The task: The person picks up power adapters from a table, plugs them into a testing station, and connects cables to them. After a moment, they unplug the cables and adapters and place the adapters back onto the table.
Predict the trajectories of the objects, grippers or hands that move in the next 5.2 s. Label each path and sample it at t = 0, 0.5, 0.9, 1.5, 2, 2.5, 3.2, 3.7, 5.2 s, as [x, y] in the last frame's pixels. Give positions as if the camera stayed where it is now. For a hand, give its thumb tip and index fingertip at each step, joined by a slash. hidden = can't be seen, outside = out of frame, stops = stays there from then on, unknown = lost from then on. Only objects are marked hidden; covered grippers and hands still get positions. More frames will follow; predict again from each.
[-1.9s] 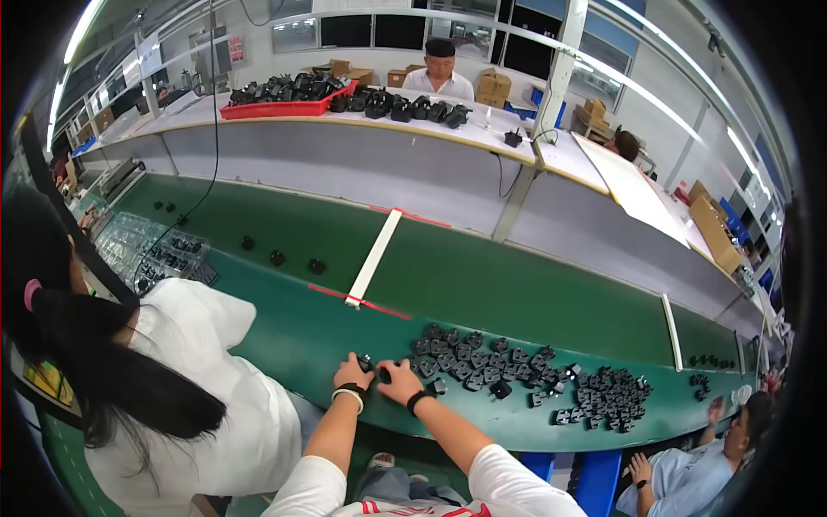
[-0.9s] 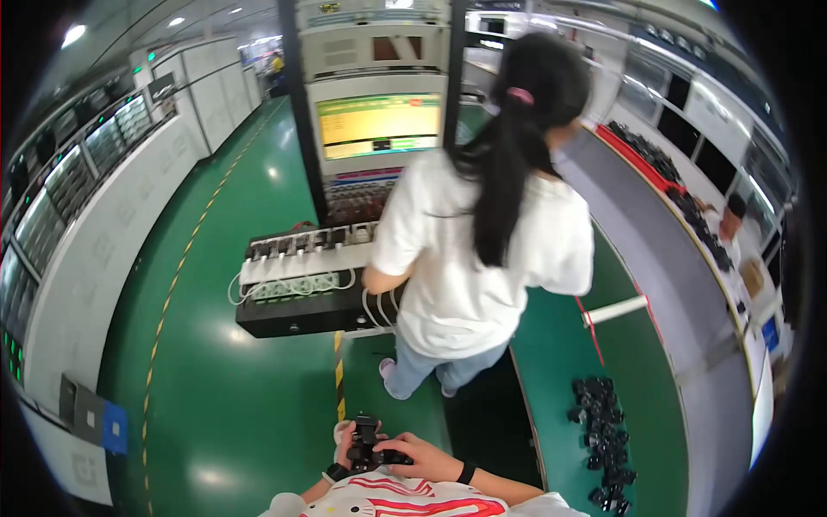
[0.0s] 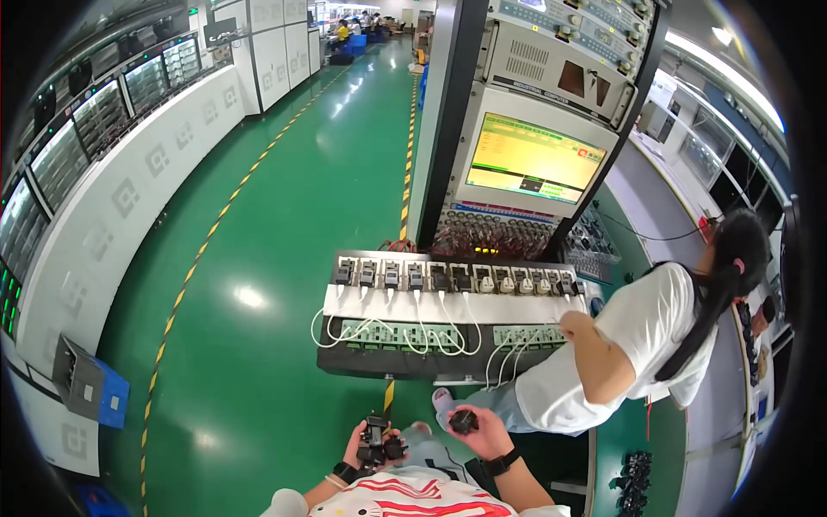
bunch of black power adapters: [377, 442] [394, 388] [405, 368] [398, 330] [399, 327] [417, 329] [412, 326] [418, 312] [422, 311]
black power adapter: [464, 421] [474, 339] [478, 329] [501, 315] [498, 300] [492, 296] [490, 299] [486, 286] [490, 288]
left hand: [361, 422]/[387, 423] [375, 369]/[404, 371] [392, 344]/[420, 350] [390, 312]/[414, 319] [387, 309]/[412, 315] [403, 310]/[428, 315] [396, 308]/[421, 310] [402, 293]/[423, 296] [407, 296]/[428, 301]
right hand: [470, 412]/[458, 413] [489, 329]/[474, 324] [494, 320]/[482, 318] [493, 318]/[501, 302] [503, 305]/[492, 296] [498, 300]/[489, 295] [496, 306]/[489, 300] [488, 297]/[479, 279] [437, 322]/[442, 299]

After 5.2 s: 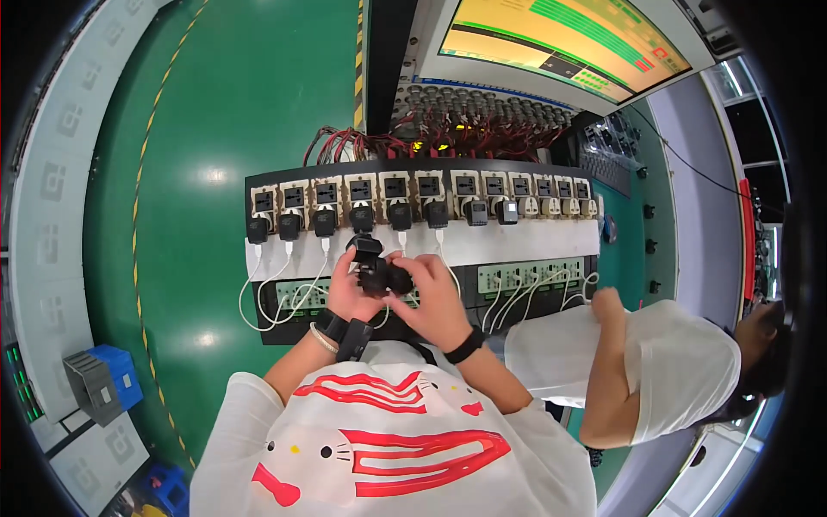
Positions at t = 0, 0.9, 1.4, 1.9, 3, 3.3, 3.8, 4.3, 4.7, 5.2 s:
bunch of black power adapters: [373, 268] [376, 268] [379, 268] [392, 264] hidden hidden hidden hidden hidden hidden
black power adapter: [399, 279] [539, 211] [531, 216] stops
black power adapter: hidden hidden hidden hidden [394, 244] [377, 254] [324, 194] [323, 185] [323, 192] [323, 192]
white USB cable: [490, 310] [490, 310] [490, 310] [490, 310] [490, 310] [490, 310] [490, 310] [486, 309] [552, 295] [467, 247]
left hand: [348, 246]/[382, 247] [355, 254]/[383, 252] [359, 252]/[385, 254] [369, 251]/[397, 249] [391, 249]/[405, 250] [374, 257]/[388, 260] [328, 211]/[313, 181] [330, 197]/[318, 169] [455, 209]/[458, 184] [470, 212]/[470, 199]
right hand: [394, 301]/[400, 263] [533, 214]/[549, 213] [523, 217]/[542, 210] [433, 275]/[433, 240] [544, 222]/[557, 218] [553, 215]/[570, 214] [547, 224]/[566, 212] [470, 335]/[471, 309] [541, 284]/[541, 279] [469, 236]/[458, 242]

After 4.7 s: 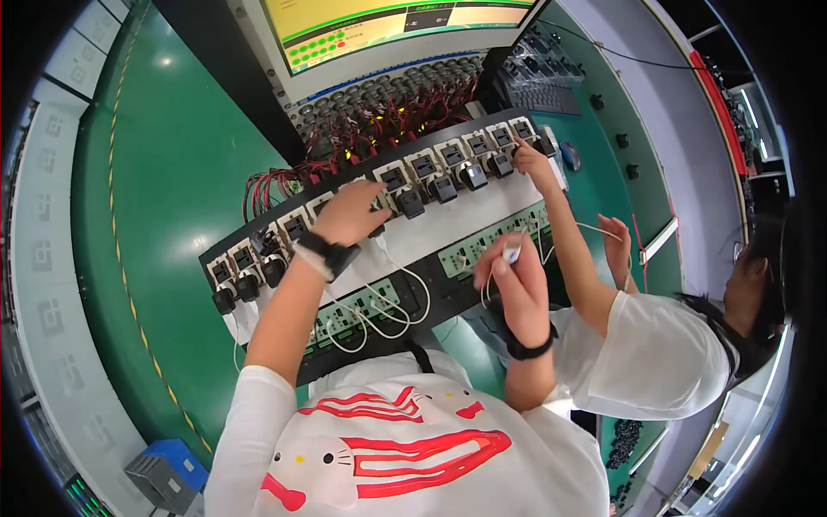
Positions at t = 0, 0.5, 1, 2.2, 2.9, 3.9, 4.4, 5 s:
white USB cable: [491, 278] [418, 240] [426, 236] [460, 267] stops
white USB cable: [472, 278] [472, 278] [472, 278] [493, 271] [571, 240] [461, 214] stops
left hand: [387, 210]/[382, 183] [410, 203]/[408, 189] [412, 204]/[410, 191] [409, 202]/[407, 187] [449, 189]/[443, 176] stops
right hand: [485, 264]/[484, 258] [419, 226]/[412, 235] [425, 227]/[417, 236] [466, 279]/[477, 268] [512, 238]/[508, 234] [442, 224]/[441, 227] [454, 219]/[442, 230] [456, 218]/[453, 236]

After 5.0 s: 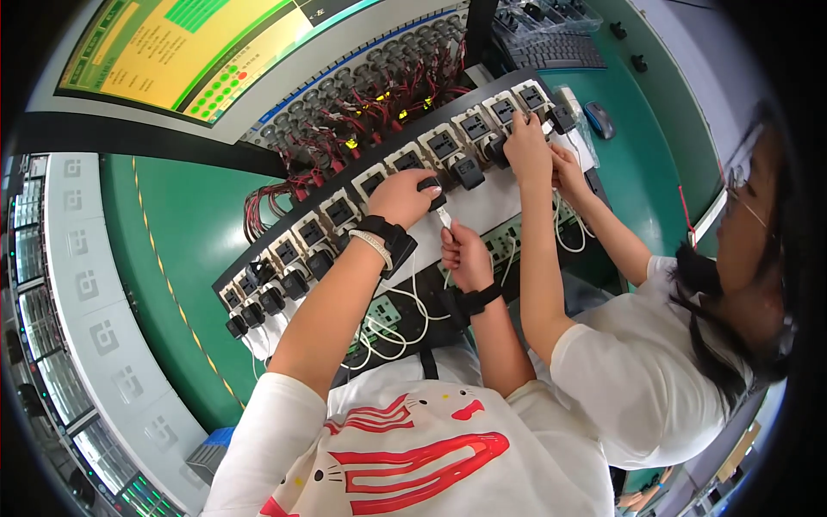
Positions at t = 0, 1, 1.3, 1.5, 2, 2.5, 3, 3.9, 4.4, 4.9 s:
black power adapter: [320, 262] [320, 262] [320, 262] [320, 262] [320, 262] [320, 262] [320, 262] [320, 262] [318, 274] [334, 344]
white USB cable: [446, 220] [441, 218] [438, 275] stops
white USB cable: [392, 332] [392, 332] [392, 332] [392, 332] [392, 332] [392, 332] [392, 332] [392, 332] [380, 338] [369, 343]
left hand: [436, 191]/[431, 176] [435, 190]/[431, 173] [437, 186]/[432, 170] [433, 187]/[428, 168] [455, 183]/[452, 152] [469, 169]/[455, 146] [464, 172]/[450, 149] [305, 308]/[299, 291] [305, 319]/[287, 288] [339, 353]/[334, 329]
right hand: [455, 219]/[452, 241] [444, 212]/[443, 230] [449, 225]/[447, 223] [481, 282]/[495, 266] [453, 369]/[454, 358] [469, 224]/[466, 228] [472, 179]/[473, 180] [344, 255]/[361, 214] [326, 284]/[316, 258] [346, 338]/[345, 331]

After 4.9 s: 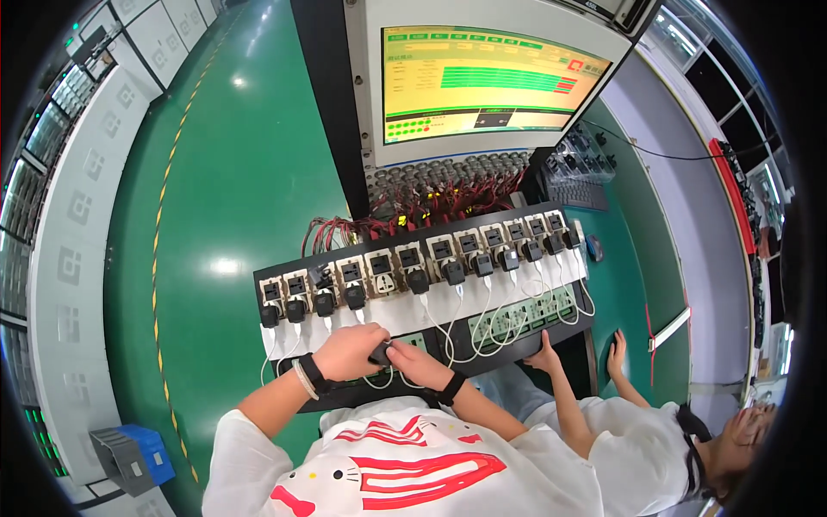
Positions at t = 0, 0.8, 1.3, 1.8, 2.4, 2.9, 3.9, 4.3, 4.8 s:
black power adapter: [381, 353] [369, 381] [389, 308] [399, 302] [399, 302] hidden hidden hidden hidden
black power adapter: [354, 297] [354, 297] [354, 297] [356, 289] [361, 358] [309, 269] [347, 318] stops
black power adapter: [324, 304] [324, 304] [324, 304] [324, 304] [324, 304] [324, 304] [326, 296] [351, 344] [340, 384]
white USB cable: [375, 384] [375, 384] [375, 384] [375, 384] [368, 384] [391, 395] [355, 393] [337, 391] [337, 391]
white USB cable: hidden hidden hidden hidden [314, 366] [314, 366] [314, 366] [348, 372] [334, 393]
left hand: [379, 364]/[385, 341] [342, 379]/[347, 375] [386, 315]/[390, 300] [353, 311]/[362, 307] [354, 361]/[360, 344] [306, 273]/[306, 258] [324, 314]/[336, 307] [343, 353]/[347, 337] [332, 381]/[335, 368]
right hand: [385, 355]/[381, 352] [374, 390]/[376, 390] [413, 361]/[412, 366] [393, 353]/[402, 326] [363, 357]/[363, 355] [418, 361]/[414, 364] [387, 353]/[387, 333] [348, 347]/[347, 346] [344, 382]/[349, 388]

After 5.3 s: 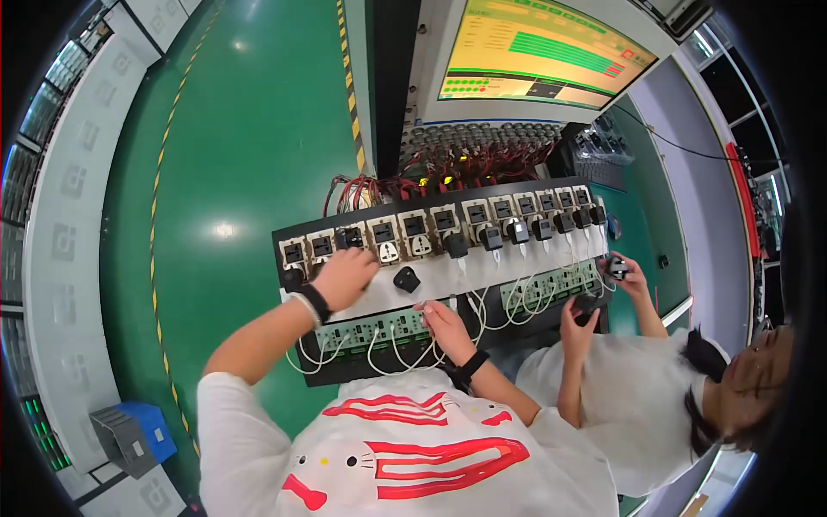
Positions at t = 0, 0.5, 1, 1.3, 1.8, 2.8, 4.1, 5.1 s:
black power adapter: [366, 269] [411, 275] hidden hidden hidden hidden hidden hidden
black power adapter: [326, 273] [326, 273] [370, 318] [350, 340] hidden hidden hidden hidden
black power adapter: [292, 279] [292, 279] [292, 279] [292, 279] [292, 279] [315, 305] [354, 352] hidden
white USB cable: [424, 313] [343, 345] stops
white USB cable: [305, 349] [305, 349] [354, 354] [358, 360] [395, 357] hidden hidden [349, 360]
white USB cable: [295, 362] [295, 362] [295, 362] [295, 362] [295, 362] [324, 336] [376, 331] [413, 348]
left hand: [360, 285]/[367, 270] [318, 276]/[335, 269] [360, 325]/[367, 311] [343, 352]/[345, 338] [283, 322]/[288, 315] [312, 311]/[322, 298] [348, 347]/[353, 333] [387, 303]/[392, 283]
right hand: [427, 311]/[419, 311] [410, 325]/[412, 303] [367, 322]/[366, 321] [354, 348]/[356, 354] [388, 340]/[391, 353] [346, 342]/[348, 323] [363, 350]/[370, 355] [414, 334]/[408, 339]

